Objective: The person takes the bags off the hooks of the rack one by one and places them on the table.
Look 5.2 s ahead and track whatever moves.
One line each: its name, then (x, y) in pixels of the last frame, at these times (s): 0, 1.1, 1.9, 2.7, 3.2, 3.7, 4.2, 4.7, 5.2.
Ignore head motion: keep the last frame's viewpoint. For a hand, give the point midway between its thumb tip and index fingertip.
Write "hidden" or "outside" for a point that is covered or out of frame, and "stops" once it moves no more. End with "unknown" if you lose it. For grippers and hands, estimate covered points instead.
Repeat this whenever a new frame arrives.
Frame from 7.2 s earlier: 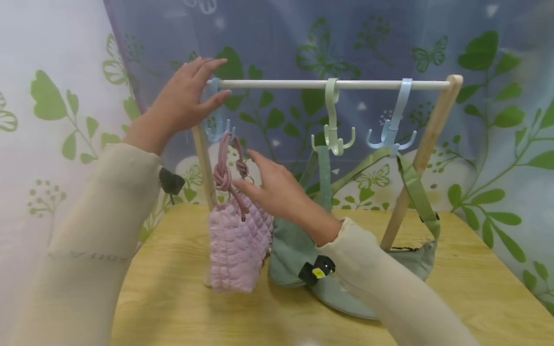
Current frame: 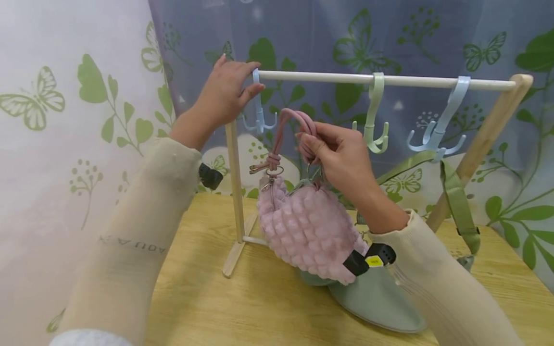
pink quilted handbag: (307, 231) (317, 253) (326, 260) (329, 265) (329, 272) (327, 279) (328, 282) (315, 286) (302, 289)
left hand: (263, 81) (254, 78) (264, 121) (269, 169) (279, 201) (282, 214) (277, 216) (268, 209) (257, 207)
right hand: (301, 136) (309, 157) (323, 160) (328, 161) (333, 168) (336, 174) (340, 179) (342, 189) (340, 196)

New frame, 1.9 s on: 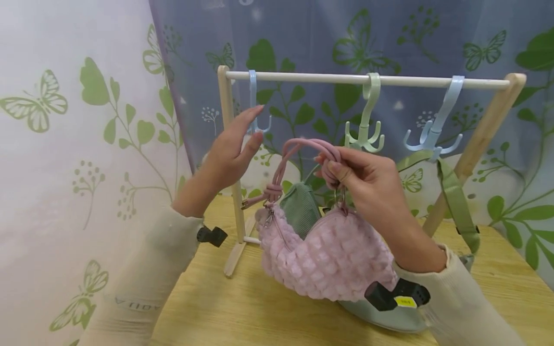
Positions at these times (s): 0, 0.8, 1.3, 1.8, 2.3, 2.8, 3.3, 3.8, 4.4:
pink quilted handbag: (327, 259) (330, 265) (330, 272) (329, 279) (330, 282) (316, 286) (303, 289) (296, 291) (278, 297)
left hand: (264, 122) (270, 170) (280, 201) (283, 214) (278, 216) (269, 210) (258, 208) (247, 209) (230, 212)
right hand: (323, 160) (328, 161) (333, 168) (336, 174) (341, 179) (342, 189) (341, 196) (339, 201) (322, 210)

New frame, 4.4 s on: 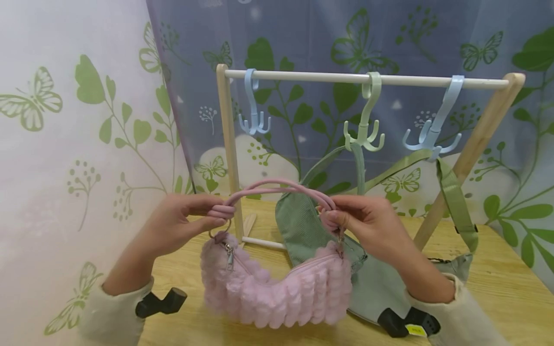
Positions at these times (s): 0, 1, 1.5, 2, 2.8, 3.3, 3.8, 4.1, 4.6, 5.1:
pink quilted handbag: (279, 298) (241, 316) (230, 324) (233, 319) (238, 305) (240, 297) (241, 298) (239, 299) (236, 303) (235, 306)
left hand: (230, 213) (198, 230) (187, 235) (191, 231) (210, 222) (219, 225) (222, 232) (220, 237) (218, 246) (217, 251)
right hand: (323, 210) (294, 238) (281, 253) (277, 248) (276, 232) (276, 229) (274, 232) (272, 237) (270, 245) (265, 252)

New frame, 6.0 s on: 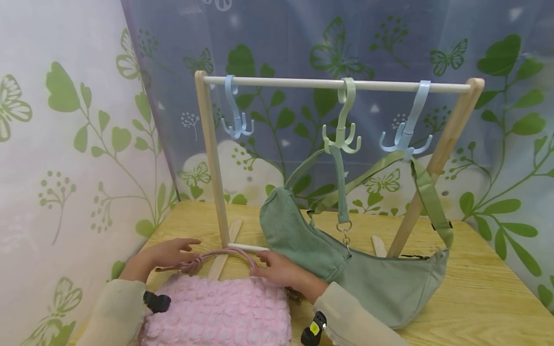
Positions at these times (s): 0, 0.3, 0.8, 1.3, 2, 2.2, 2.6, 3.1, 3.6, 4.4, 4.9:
left hand: (205, 247) (204, 244) (210, 241) (230, 240) (263, 208) (269, 201) (276, 189) (283, 174) (294, 156) (319, 119) (327, 88)
right hand: (255, 257) (259, 254) (268, 247) (281, 232) (300, 222) (308, 215) (319, 206) (332, 197) (342, 186) (346, 170) (341, 170)

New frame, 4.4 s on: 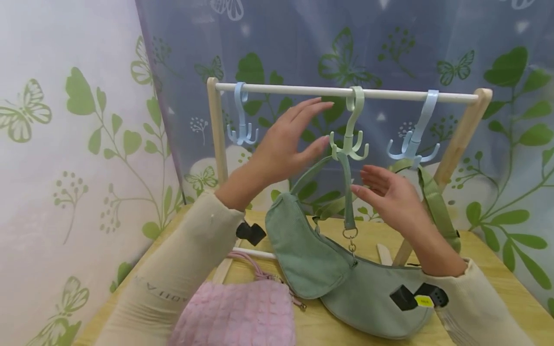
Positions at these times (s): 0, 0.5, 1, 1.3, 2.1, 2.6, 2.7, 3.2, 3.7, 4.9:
left hand: (328, 125) (336, 95) (354, 94) (359, 93) (361, 98) stops
right hand: (353, 176) (348, 176) (346, 178) (345, 179) (341, 185) (342, 187) (342, 187) (344, 187) (348, 179) (351, 162)

